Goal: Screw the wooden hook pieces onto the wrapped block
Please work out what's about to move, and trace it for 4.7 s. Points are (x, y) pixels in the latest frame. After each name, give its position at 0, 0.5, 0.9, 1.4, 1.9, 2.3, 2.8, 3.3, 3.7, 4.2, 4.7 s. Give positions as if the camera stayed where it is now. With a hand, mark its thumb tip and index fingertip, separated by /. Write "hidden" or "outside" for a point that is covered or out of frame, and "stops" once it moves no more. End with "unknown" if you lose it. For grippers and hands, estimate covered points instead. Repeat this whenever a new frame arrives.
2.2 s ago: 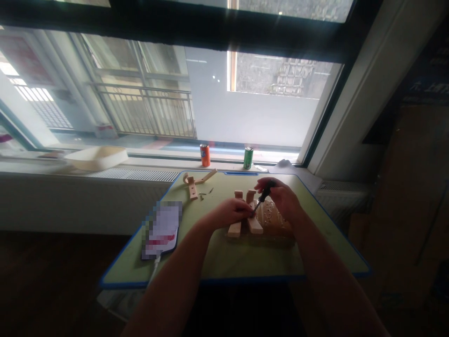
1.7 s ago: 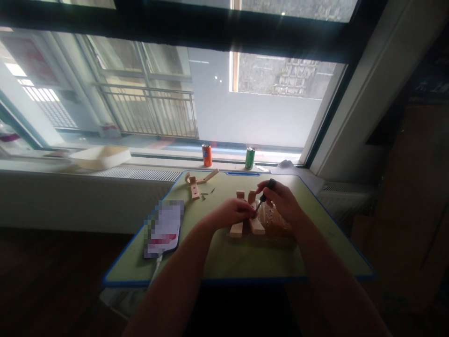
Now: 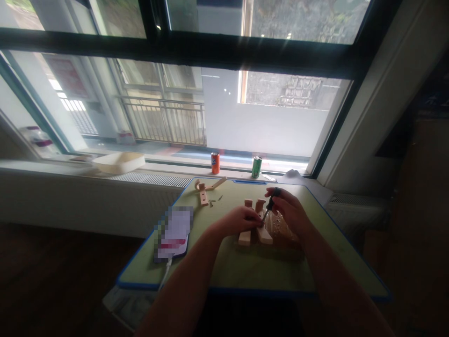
right hand: (274, 199)/(270, 191) (273, 199)/(271, 194) (270, 201)/(267, 200) (276, 201)/(267, 191) (268, 204)/(271, 202) (277, 205)/(270, 200) (270, 200)/(265, 197) (269, 199)/(268, 199) (272, 198)/(267, 198) (273, 197)/(266, 194) (272, 199)/(268, 193)

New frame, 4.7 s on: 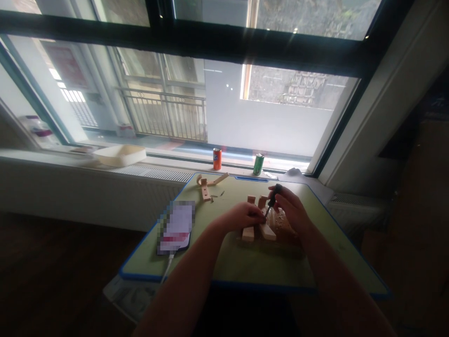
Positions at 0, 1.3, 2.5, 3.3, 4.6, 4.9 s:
right hand: (276, 196)/(272, 190) (274, 198)/(270, 192) (273, 199)/(272, 198) (268, 204)/(272, 200) (271, 202)/(269, 198) (270, 204)/(268, 199)

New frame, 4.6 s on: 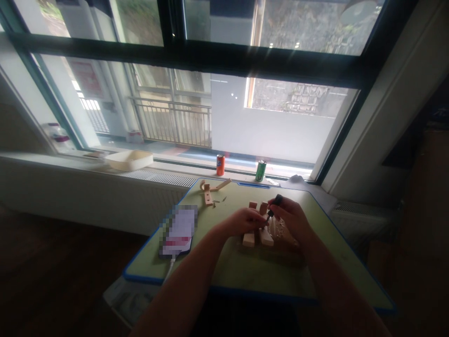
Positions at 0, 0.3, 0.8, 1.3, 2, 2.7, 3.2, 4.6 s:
black-handled screwdriver: (274, 206) (274, 207) (270, 206) (273, 205) (293, 200) (286, 199) (286, 200) (277, 207)
curved wooden hook piece: (208, 197) (208, 197) (208, 197) (208, 197) (208, 197) (208, 197) (210, 196) (290, 234)
left hand: (266, 227)/(269, 224) (265, 227)/(268, 224) (265, 225)/(269, 224) (265, 219)/(267, 220) (255, 200)/(260, 202) (221, 198)/(220, 189) (216, 202)/(219, 200) (248, 188)/(250, 195)
right hand: (271, 207)/(270, 203) (270, 210)/(268, 204) (269, 209)/(265, 204) (273, 203)/(274, 202) (292, 195)/(292, 202) (286, 192)/(283, 199) (286, 193)/(284, 199) (270, 213)/(273, 216)

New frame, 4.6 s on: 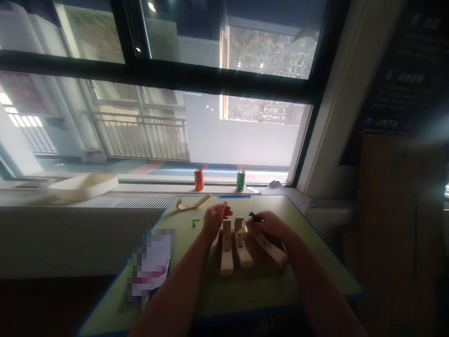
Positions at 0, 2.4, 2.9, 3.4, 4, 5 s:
black-handled screwdriver: (257, 218) (265, 235) (265, 235) (268, 216) (276, 207) (263, 222)
small metal screw: hidden hidden hidden hidden (209, 202) (249, 220)
left hand: (226, 204)/(230, 210) (202, 225)/(203, 224) unknown
right hand: (251, 226)/(254, 228) (261, 244)/(267, 248) (261, 244)/(269, 248) (263, 223)/(272, 228) (269, 204)/(275, 214) (253, 224)/(251, 220)

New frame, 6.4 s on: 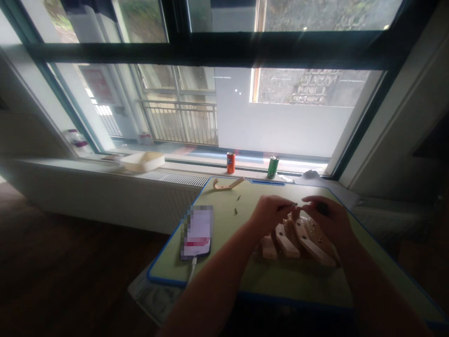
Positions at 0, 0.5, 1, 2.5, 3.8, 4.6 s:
black-handled screwdriver: (321, 208) (315, 208) (321, 211) (312, 213) (308, 212) (312, 212)
small metal screw: (297, 207) (295, 206) (299, 218) hidden hidden hidden
left hand: (296, 210)/(297, 210) (295, 210)/(298, 212) (292, 218)/(302, 219) (291, 227)/(299, 232) (290, 227)/(298, 229) (287, 225)/(297, 229)
right hand: (304, 210)/(302, 203) (301, 210)/(297, 204) (307, 217)/(303, 215) (304, 220)/(299, 221) stops

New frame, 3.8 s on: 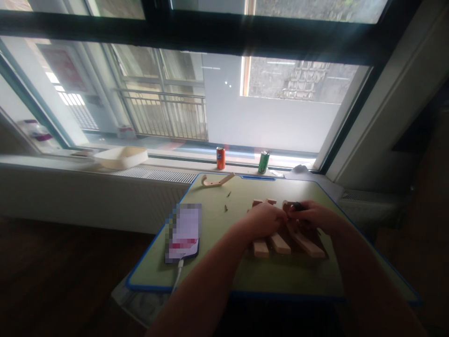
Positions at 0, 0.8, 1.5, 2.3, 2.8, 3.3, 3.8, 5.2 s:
black-handled screwdriver: (298, 207) (302, 206) (307, 210) (307, 210) (315, 194) (321, 190) (313, 196) (318, 197)
left hand: (281, 222)/(288, 224) (278, 220)/(287, 223) (280, 218)/(289, 221) (279, 217)/(290, 220) (278, 208)/(291, 209) (311, 185)/(312, 184) (306, 188)/(307, 190) (316, 202)/(315, 196)
right hand: (291, 217)/(291, 219) (292, 214)/(292, 218) (295, 218)/(293, 222) (298, 218)/(299, 222) (313, 198)/(306, 187) (320, 191)/(330, 175) (311, 197)/(315, 179) (324, 194)/(330, 176)

